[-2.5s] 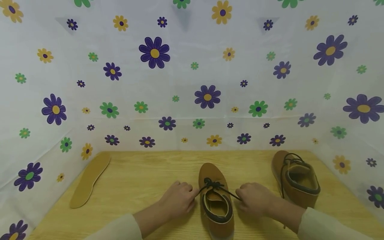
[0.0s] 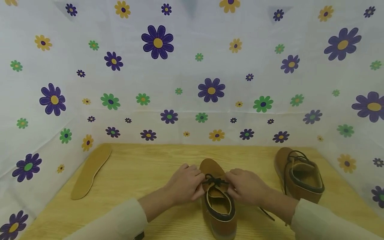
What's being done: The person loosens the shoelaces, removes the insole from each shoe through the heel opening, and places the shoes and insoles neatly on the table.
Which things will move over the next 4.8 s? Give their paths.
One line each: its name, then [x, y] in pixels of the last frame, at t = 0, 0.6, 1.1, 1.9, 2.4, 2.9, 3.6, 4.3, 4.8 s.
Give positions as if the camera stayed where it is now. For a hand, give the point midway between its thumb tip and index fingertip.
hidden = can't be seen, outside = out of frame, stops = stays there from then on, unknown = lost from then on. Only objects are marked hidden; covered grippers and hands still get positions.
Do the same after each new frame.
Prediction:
left hand: [194, 180] [186, 182] [181, 184] [173, 184] [196, 175] [204, 177] [200, 176] [196, 180] [198, 176]
right hand: [222, 182] [225, 183] [231, 184] [237, 181] [214, 176] [212, 178] [215, 181] stops

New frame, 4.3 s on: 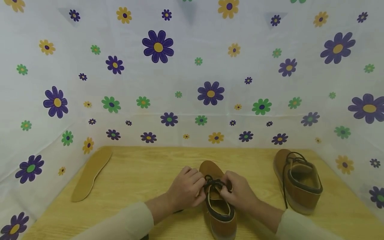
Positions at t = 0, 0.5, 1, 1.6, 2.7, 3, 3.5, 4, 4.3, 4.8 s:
right hand: [216, 183] [215, 182] [217, 182] [218, 183] [224, 181] stops

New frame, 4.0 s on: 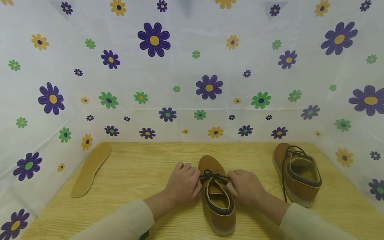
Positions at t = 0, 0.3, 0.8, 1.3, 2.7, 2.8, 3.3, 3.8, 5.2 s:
left hand: [190, 175] [190, 175] [190, 176] [189, 178] [191, 173] [191, 172] [190, 173] [187, 175] [182, 176]

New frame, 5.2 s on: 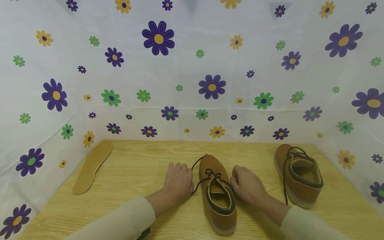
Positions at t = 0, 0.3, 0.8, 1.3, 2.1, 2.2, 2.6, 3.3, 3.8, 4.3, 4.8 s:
left hand: [183, 175] [187, 172] [198, 178] [200, 176] [193, 178] [192, 178] [190, 179] [212, 187] [214, 177] [204, 170] [190, 175]
right hand: [225, 175] [220, 172] [215, 178] [218, 177] [224, 175] [225, 175] [230, 176] [227, 176] [226, 176] [221, 175] [230, 180]

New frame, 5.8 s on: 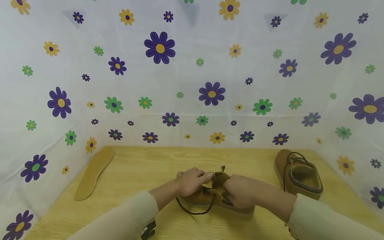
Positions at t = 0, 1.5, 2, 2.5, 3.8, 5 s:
tan insole: hidden hidden hidden hidden [234, 182] [248, 180]

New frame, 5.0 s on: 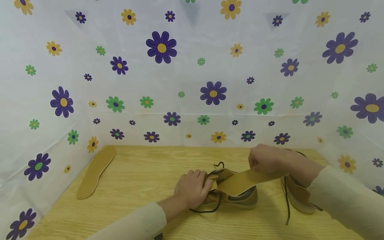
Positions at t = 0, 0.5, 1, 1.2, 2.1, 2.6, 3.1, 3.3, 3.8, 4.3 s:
tan insole: [249, 179] [253, 175] [254, 154] [248, 148] [215, 153] [211, 170] [213, 168] [207, 159] [200, 162] [197, 165]
left hand: [202, 173] [202, 173] [202, 173] [202, 173] [202, 163] [206, 171] [208, 169] [206, 170] [199, 165] [204, 167]
right hand: [242, 166] [250, 159] [252, 142] [247, 139] [217, 150] [216, 160] [216, 162] [220, 150] [223, 171] [223, 174]

